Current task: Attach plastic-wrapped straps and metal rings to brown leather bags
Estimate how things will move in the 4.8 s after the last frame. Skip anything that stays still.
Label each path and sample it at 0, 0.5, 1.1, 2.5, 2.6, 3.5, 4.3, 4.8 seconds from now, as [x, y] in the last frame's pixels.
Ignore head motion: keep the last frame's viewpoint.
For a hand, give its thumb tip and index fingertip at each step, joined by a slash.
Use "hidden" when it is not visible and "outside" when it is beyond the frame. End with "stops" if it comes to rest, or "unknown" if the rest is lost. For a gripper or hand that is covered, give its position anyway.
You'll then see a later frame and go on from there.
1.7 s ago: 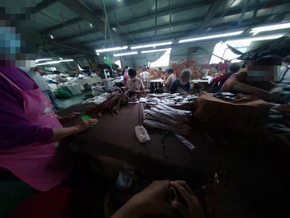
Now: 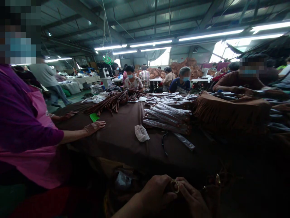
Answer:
gold metal ring: [175, 187] [171, 180] [171, 176] [176, 188] [176, 189] [172, 189] [173, 190] [175, 195]
left hand: [175, 198]/[174, 188] [173, 187]/[172, 189] [173, 196]/[171, 184] [177, 199]/[175, 187] [177, 198]/[173, 187] [178, 202]/[172, 192] [179, 209]/[172, 191] [176, 209]/[174, 196]
right hand: [179, 184]/[175, 190] [174, 185]/[171, 177] [173, 182]/[172, 180] [177, 180]/[174, 188] [177, 180]/[172, 186] [175, 185]/[169, 191] [178, 191]/[172, 190] [178, 190]/[173, 194]

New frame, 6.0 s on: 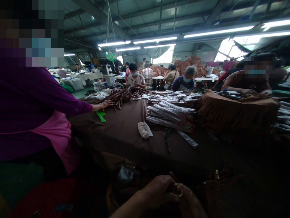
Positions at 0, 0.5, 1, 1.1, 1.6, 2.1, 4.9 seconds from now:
gold metal ring: [179, 190] [177, 185] [176, 192] [176, 192] [175, 195] [173, 189] hidden
right hand: [181, 185]/[172, 184] [181, 185]/[173, 180] [181, 192]/[176, 187] [179, 191]/[175, 187] [176, 189]/[175, 199] [178, 187]/[170, 188] [152, 121]/[153, 119]

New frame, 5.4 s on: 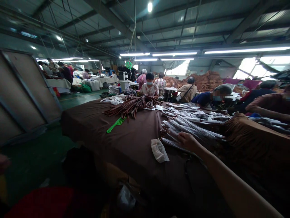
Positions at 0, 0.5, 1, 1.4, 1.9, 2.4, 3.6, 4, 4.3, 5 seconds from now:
plastic-wrapped strap: [186, 148] [212, 177] outside outside outside outside outside outside outside outside
right hand: [175, 136]/[176, 139] [179, 167]/[181, 165] [197, 217]/outside outside outside outside outside outside outside outside

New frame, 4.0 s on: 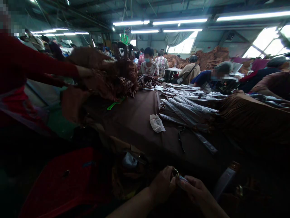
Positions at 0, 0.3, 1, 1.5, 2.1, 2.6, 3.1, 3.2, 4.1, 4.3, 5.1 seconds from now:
gold metal ring: [175, 173] [175, 175] [176, 189] [178, 184] [179, 186] [181, 190] [180, 190] [179, 191] [170, 168] [167, 162] hidden
plastic-wrapped strap: [219, 189] [218, 191] [217, 192] [216, 192] [215, 192] [216, 194] [215, 191] [215, 191] [202, 174] [200, 170] [210, 153]
brown fringed leather bag: [186, 206] [184, 207] [182, 212] [183, 214] [182, 217] outside [184, 217] [184, 216] [196, 204] [199, 201] [201, 198]
left hand: [174, 180]/[176, 174] [175, 183]/[176, 173] [184, 206]/[179, 187] [179, 191]/[175, 187] [179, 202]/[175, 193] [179, 204]/[175, 197] [179, 201]/[176, 195] [179, 200]/[175, 195] unknown
right hand: [181, 180]/[182, 189] [182, 179]/[183, 190] [185, 191]/[186, 204] [182, 187]/[186, 201] [183, 198]/[189, 209] [182, 194]/[188, 207] [181, 189]/[186, 203] [180, 188]/[186, 202] [237, 166]/[221, 160] [229, 172]/[221, 168] [259, 175]/[247, 166]

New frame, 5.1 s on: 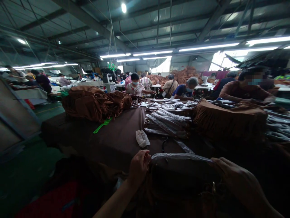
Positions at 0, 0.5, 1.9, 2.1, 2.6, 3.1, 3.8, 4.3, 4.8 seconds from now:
gold metal ring: [213, 187] [213, 187] [213, 187] [213, 187] [213, 187] [209, 184] [204, 186] [201, 187] [201, 186]
plastic-wrapped strap: [182, 156] [188, 160] [181, 165] [181, 163] [165, 157] [164, 162] [162, 167] [156, 159] [156, 162]
brown fringed leather bag: [179, 201] [181, 196] [186, 203] [188, 203] [185, 205] [184, 203] [187, 207] [183, 201] [183, 202]
left hand: [150, 155]/[151, 153] [162, 156]/[164, 158] [179, 165]/[180, 166] [189, 182]/[191, 156] [216, 182]/[212, 176] [214, 182]/[201, 177] [210, 184]/[207, 185] [215, 193]/[203, 185] [208, 186]/[201, 183]
right hand: [217, 166]/[211, 161] [217, 174]/[218, 168] [228, 202]/[220, 193] [228, 201]/[219, 192] [226, 182]/[224, 174] [211, 189]/[208, 180] [207, 190]/[209, 182] [206, 195]/[202, 186] [205, 188]/[201, 181]

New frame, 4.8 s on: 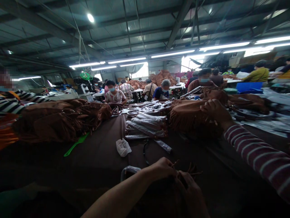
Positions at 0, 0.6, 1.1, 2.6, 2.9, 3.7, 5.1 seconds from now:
gold metal ring: [177, 177] [178, 175] [176, 175] [174, 177] [174, 177] [174, 181] [168, 188]
plastic-wrapped strap: [134, 169] [133, 163] [134, 163] [128, 170] [128, 171] [128, 171] [119, 178]
brown fringed leather bag: [161, 200] [159, 199] [159, 200] [158, 202] [158, 203] [158, 205] [152, 209]
left hand: [179, 176]/[174, 175] [177, 172]/[169, 172] [170, 180]/[172, 176] [172, 182]/[168, 180] [173, 182]/[170, 182] [172, 181]/[168, 182] [170, 195]/[163, 195]
right hand: [178, 178]/[176, 173] [179, 177]/[176, 172] [176, 179]/[174, 174] [174, 181]/[173, 175] [176, 182]/[172, 177] [175, 186]/[171, 180] [163, 187]/[168, 194]

